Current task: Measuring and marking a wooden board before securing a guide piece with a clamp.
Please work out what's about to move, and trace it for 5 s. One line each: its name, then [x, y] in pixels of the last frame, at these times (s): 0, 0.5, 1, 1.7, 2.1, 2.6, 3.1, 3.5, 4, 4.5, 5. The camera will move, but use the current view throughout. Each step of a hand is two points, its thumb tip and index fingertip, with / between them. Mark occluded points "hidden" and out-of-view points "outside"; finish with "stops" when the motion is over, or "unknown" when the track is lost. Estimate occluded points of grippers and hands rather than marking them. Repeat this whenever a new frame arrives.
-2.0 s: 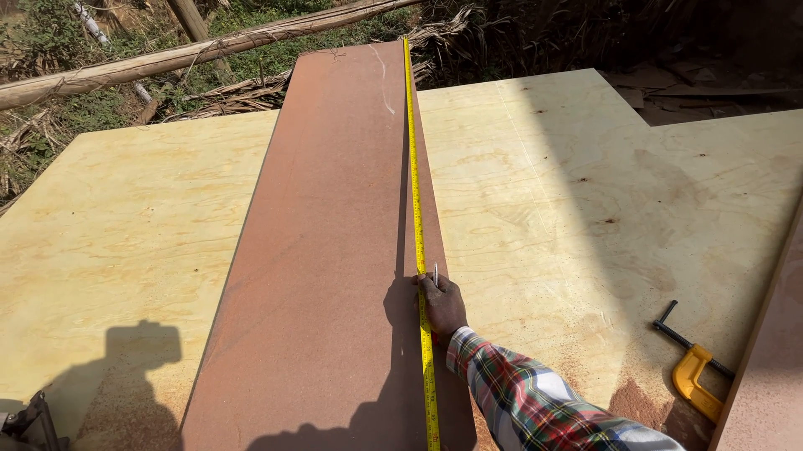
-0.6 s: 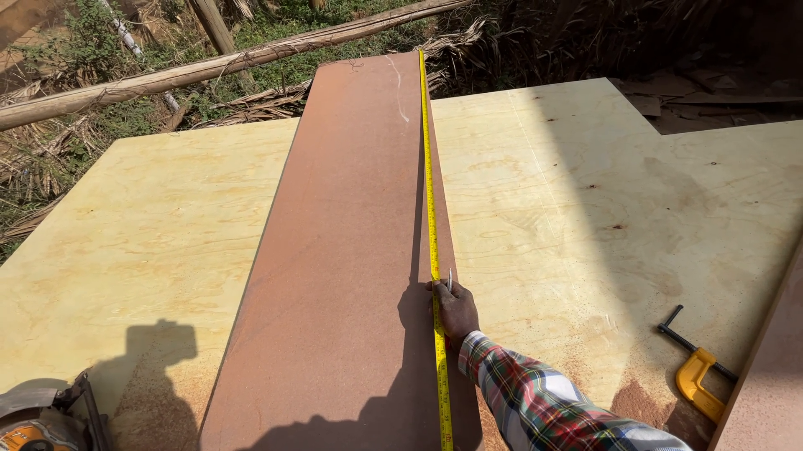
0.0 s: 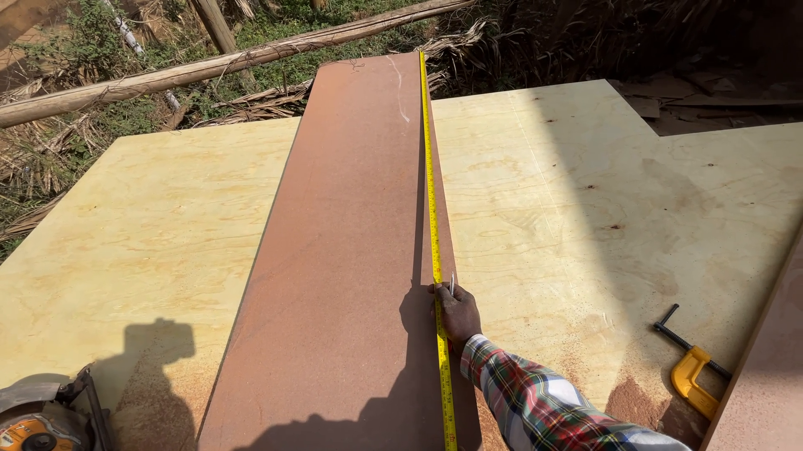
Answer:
yellow tape measure with orange and black case: [437, 261] [446, 358] [455, 411] outside outside outside outside outside outside outside outside
pen with red cap: [453, 284] [509, 375] outside outside outside outside outside outside outside outside outside
right hand: [438, 286]/[429, 292] [487, 337]/[480, 352] outside outside outside outside outside outside outside outside outside

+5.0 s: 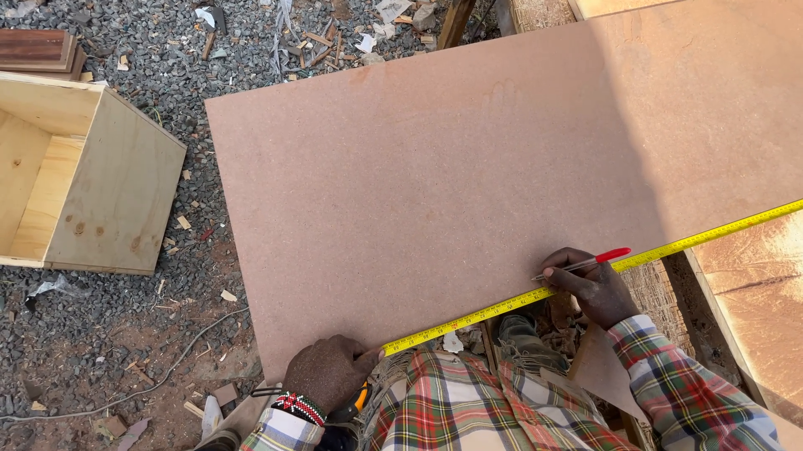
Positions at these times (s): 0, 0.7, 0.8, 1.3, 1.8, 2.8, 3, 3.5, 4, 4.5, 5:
yellow tape measure with orange and black case: [527, 298] [517, 300] [514, 299] [579, 277] stops
pen with red cap: [582, 264] [575, 270] [568, 273] [526, 287] [510, 293] [517, 290] stops
right hand: [548, 272]/[543, 276] [542, 273]/[534, 281] [532, 277]/[528, 285] [490, 297]/[487, 300] [476, 306]/[477, 306] [482, 301]/[478, 300] stops

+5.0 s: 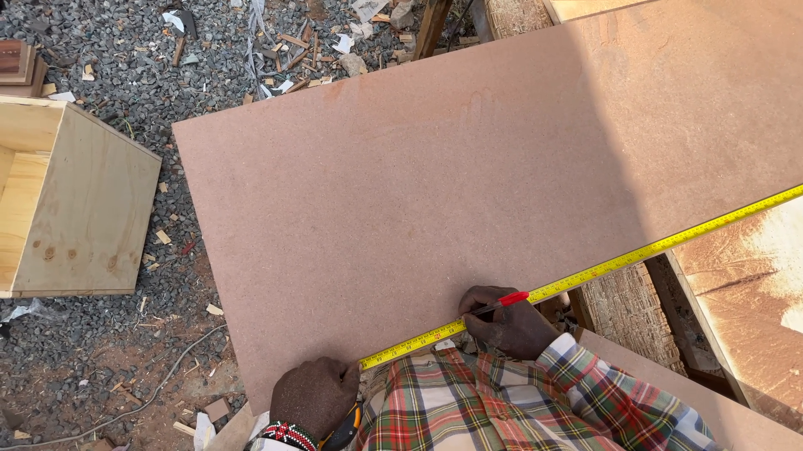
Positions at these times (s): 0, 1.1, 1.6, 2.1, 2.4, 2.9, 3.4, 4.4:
yellow tape measure with orange and black case: [558, 287] [566, 282] [568, 283] [554, 292] [581, 279] [563, 284] [444, 330] [442, 321]
pen with red cap: [498, 304] [500, 308] [531, 304] [595, 285] [626, 264] [599, 278] [550, 314] [524, 309]
left hand: [358, 365]/[347, 388] [357, 364]/[344, 386] [358, 365]/[338, 394] [351, 380]/[341, 365] [413, 360]/[413, 349] [406, 351]/[400, 349] [381, 353]/[379, 350] [425, 339]/[409, 328]
right hand: [465, 319]/[463, 323] [465, 320]/[463, 323] [489, 296]/[478, 292] [567, 265]/[572, 275] [599, 233]/[604, 246] [571, 251]/[581, 271] [516, 332]/[525, 292] [485, 306]/[485, 307]

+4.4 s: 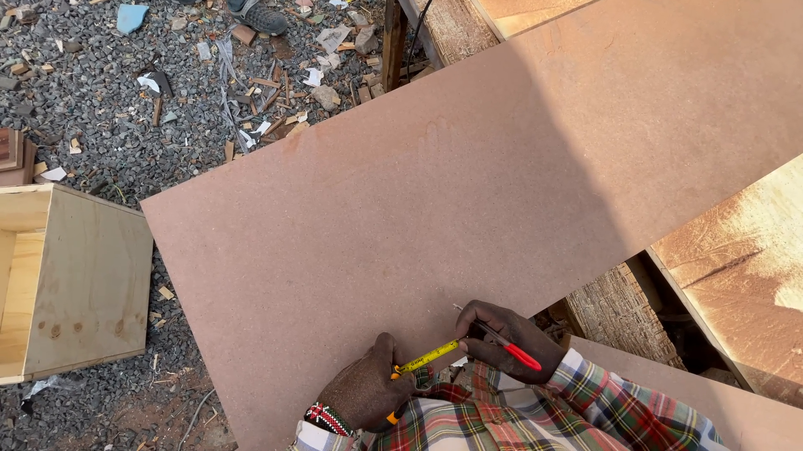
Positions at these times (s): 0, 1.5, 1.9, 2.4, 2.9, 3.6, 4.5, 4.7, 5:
yellow tape measure with orange and black case: [424, 360] [453, 337] [465, 330] [471, 327] [479, 323] [479, 321] [506, 304] stops
pen with red cap: [499, 340] [479, 341] [493, 329] [501, 325] [510, 323] [506, 325] [504, 354] stops
left hand: [412, 378]/[396, 367] [406, 370]/[406, 363] [421, 357]/[419, 356] [420, 364]/[415, 363] [425, 358]/[422, 358] stops
right hand: [460, 342]/[462, 341] [468, 332]/[463, 329] [484, 322]/[478, 321] [493, 317]/[485, 316] [497, 316]/[493, 314] [496, 317]/[488, 310] [471, 351]/[467, 344] stops

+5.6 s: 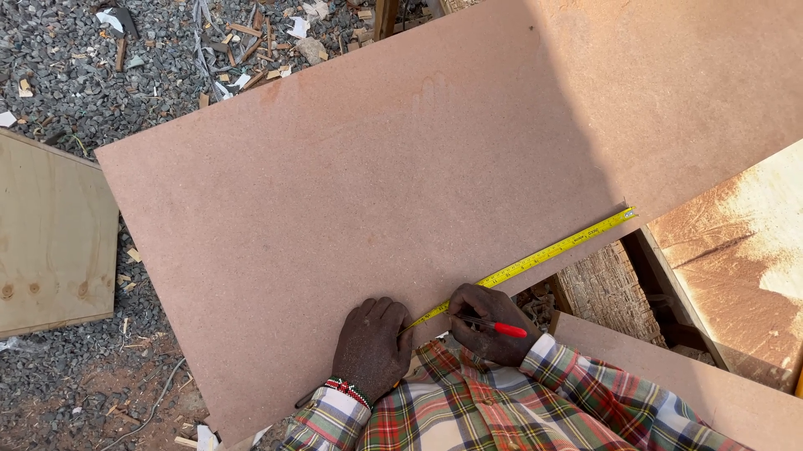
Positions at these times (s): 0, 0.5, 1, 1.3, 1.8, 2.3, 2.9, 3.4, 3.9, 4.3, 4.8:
yellow tape measure with orange and black case: [497, 277] [496, 278] [476, 257] [318, 250] [377, 361] [375, 363] [385, 346] stops
pen with red cap: [492, 324] [492, 325] [515, 338] [478, 329] [537, 312] [537, 306] [551, 281] [539, 298] [534, 299] [513, 300] [510, 299]
left hand: [410, 329]/[403, 328] [409, 328]/[402, 328] [405, 324]/[398, 329] [403, 308]/[394, 309] [260, 388]/[294, 380] [237, 435]/[231, 410] [216, 413]/[226, 406] [214, 421]/[232, 413] [250, 394]/[210, 390] [427, 362]/[423, 330] [503, 375]/[479, 305]
right hand: [452, 321]/[455, 317] [451, 320]/[455, 317] [464, 322]/[456, 315] [434, 330]/[423, 317] [499, 320]/[498, 302] [504, 313]/[505, 299] [509, 290]/[519, 279] [506, 290]/[514, 278] [509, 293]/[511, 280] [505, 288]/[507, 276] [498, 295]/[502, 277]

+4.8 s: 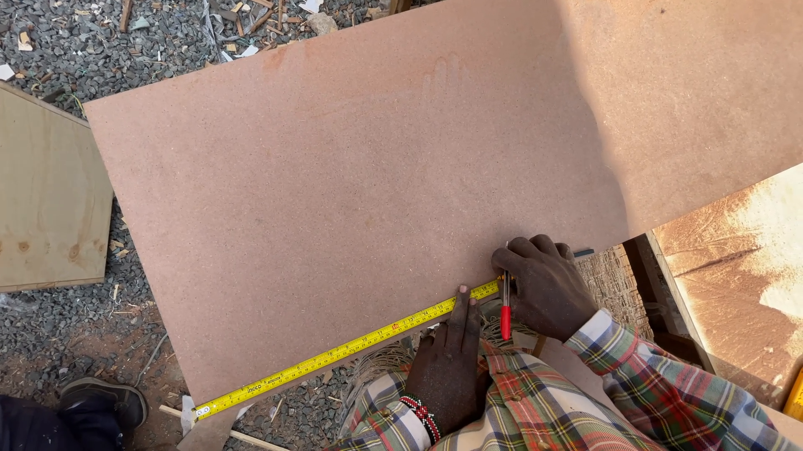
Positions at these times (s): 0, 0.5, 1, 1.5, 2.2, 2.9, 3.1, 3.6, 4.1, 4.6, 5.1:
yellow tape measure with orange and black case: [376, 336] [376, 339] [375, 341] [374, 341] [373, 341] [375, 341] [375, 336] [382, 298] [319, 117] [287, 40] [275, 39]
pen with red cap: [506, 298] [518, 311] [489, 316] [484, 318] [482, 313] [488, 310] [540, 314] [547, 276] [470, 92] [430, 10] [436, 9]
left hand: [491, 374]/[473, 302] [489, 381]/[476, 303] [485, 382]/[474, 331] [485, 378]/[472, 332] [482, 376]/[472, 331] [478, 377]/[472, 323] [463, 371]/[474, 302] [322, 324]/[323, 294] [197, 143]/[133, 128] [162, 63]/[123, 63] [367, 32]/outside
right hand: [494, 293]/[499, 274] [467, 287]/[451, 282] [453, 316]/[456, 313] [450, 314]/[453, 311] [448, 313]/[450, 311] [448, 309]/[455, 308] [495, 284]/[486, 276] [507, 275]/[526, 248] [436, 93]/[455, 56] [399, 4]/outside [406, 11]/outside

